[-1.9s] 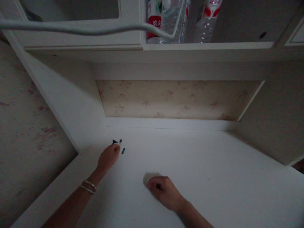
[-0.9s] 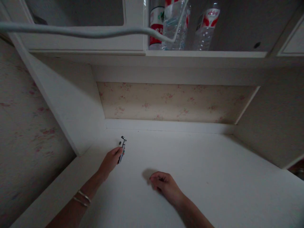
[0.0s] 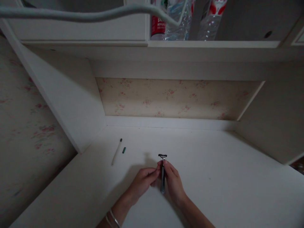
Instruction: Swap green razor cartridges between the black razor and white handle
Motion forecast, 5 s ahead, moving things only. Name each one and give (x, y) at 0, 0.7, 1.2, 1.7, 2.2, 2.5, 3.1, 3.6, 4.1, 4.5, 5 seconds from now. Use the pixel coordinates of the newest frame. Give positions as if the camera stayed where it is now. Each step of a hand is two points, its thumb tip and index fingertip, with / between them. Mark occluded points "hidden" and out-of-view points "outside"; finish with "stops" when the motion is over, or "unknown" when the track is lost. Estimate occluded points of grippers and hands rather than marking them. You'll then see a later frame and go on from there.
black razor handle: (163, 175) (161, 184) (161, 184) (162, 185) (163, 183) (163, 182) (164, 160) (166, 161) (166, 157) (165, 159) (164, 160)
green razor cartridge: (162, 155) (155, 164) (155, 164) (155, 164) (150, 160) (149, 161) (153, 165) (155, 167) (157, 168) stops
left hand: (160, 171)/(159, 182) (151, 165)/(158, 164) (151, 166)/(156, 163) (151, 167)/(156, 163) (147, 162)/(152, 160) (148, 163)/(151, 159) (157, 170)/(152, 162) (159, 172)/(153, 163) (159, 174)/(155, 164) (161, 176)/(156, 166) (161, 176)/(156, 165)
right hand: (166, 160)/(159, 165) (160, 168)/(155, 177) (159, 169)/(158, 181) (159, 170)/(158, 183) (161, 167)/(160, 182) (160, 167)/(156, 176) (163, 161)/(165, 162) (165, 163)/(163, 158) (170, 163)/(167, 159) (163, 166)/(164, 159) (162, 166)/(163, 159)

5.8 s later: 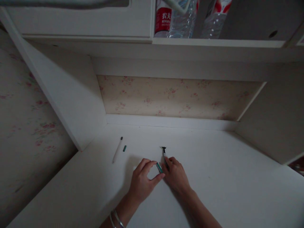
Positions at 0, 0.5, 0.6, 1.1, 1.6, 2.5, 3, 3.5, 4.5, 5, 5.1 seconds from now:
black razor handle: (165, 159) (166, 159) (166, 159) (166, 156) (166, 156) (167, 158) (163, 155) (160, 152) (159, 154) stops
green razor cartridge: (160, 168) (159, 167) (159, 167) (159, 167) (159, 168) (161, 170) (157, 165) (153, 163) (146, 157) stops
left hand: (161, 174)/(158, 163) (161, 173)/(158, 163) (162, 174)/(158, 163) (160, 173)/(157, 162) (161, 174)/(158, 164) (156, 170)/(159, 168) (153, 167)/(156, 164) (149, 165)/(152, 162) (140, 158)/(143, 155) stops
right hand: (164, 164)/(163, 160) (164, 163)/(164, 159) (164, 163)/(164, 158) (164, 160)/(161, 164) (161, 165)/(160, 171) (169, 157)/(165, 160) (163, 161)/(159, 159) (161, 157)/(158, 157) unknown

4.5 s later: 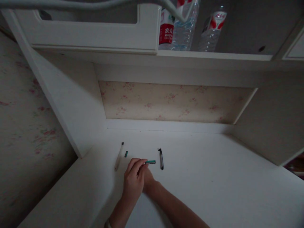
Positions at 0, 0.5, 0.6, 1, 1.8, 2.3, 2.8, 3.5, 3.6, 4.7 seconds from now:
white toothbrush: (119, 156) (121, 152) (123, 153) (129, 157) (151, 176) (155, 173) (155, 174) (157, 174) (157, 172) (154, 176)

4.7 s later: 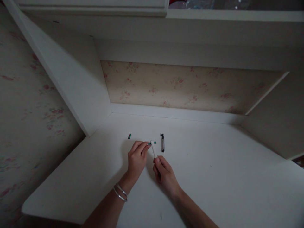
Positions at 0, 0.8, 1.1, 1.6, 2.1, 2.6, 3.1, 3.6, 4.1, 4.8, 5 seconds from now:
white toothbrush: (154, 156) (156, 155) (155, 156) (159, 154) (155, 156) (159, 155) (158, 154) (160, 154) (155, 155) (155, 155) (160, 153)

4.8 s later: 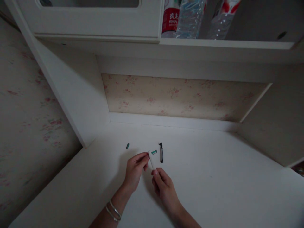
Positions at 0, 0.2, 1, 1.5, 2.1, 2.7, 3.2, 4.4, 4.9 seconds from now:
white toothbrush: (153, 166) (158, 163) (155, 166) (152, 166) (156, 165) (154, 165) (159, 162) (156, 164) (151, 167)

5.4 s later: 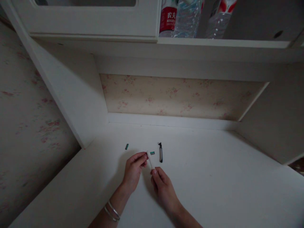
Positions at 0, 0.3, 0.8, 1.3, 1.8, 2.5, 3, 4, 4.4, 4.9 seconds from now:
green razor cartridge: (152, 153) (151, 154) (151, 153) (150, 153) (151, 153) (152, 153) (152, 154) (168, 157) (218, 152) (221, 158)
white toothbrush: (151, 167) (152, 166) (151, 167) (156, 164) (162, 160) (210, 154) (212, 155) (214, 161) stops
left hand: (147, 156)/(147, 153) (147, 156)/(148, 154) (148, 156)/(148, 154) (148, 156)/(147, 153) (148, 156)/(147, 153) (148, 156)/(148, 154) (148, 157)/(149, 154) (157, 163)/(158, 159) (160, 167)/(162, 166) (163, 171)/(164, 172)
right hand: (155, 169)/(153, 176) (154, 168)/(152, 176) (154, 168)/(152, 177) (157, 166)/(155, 174) (161, 163)/(158, 167) (211, 156)/(210, 158) (210, 155)/(211, 156) (172, 159)/(169, 159) (219, 155)/(219, 157) (222, 160)/(223, 162)

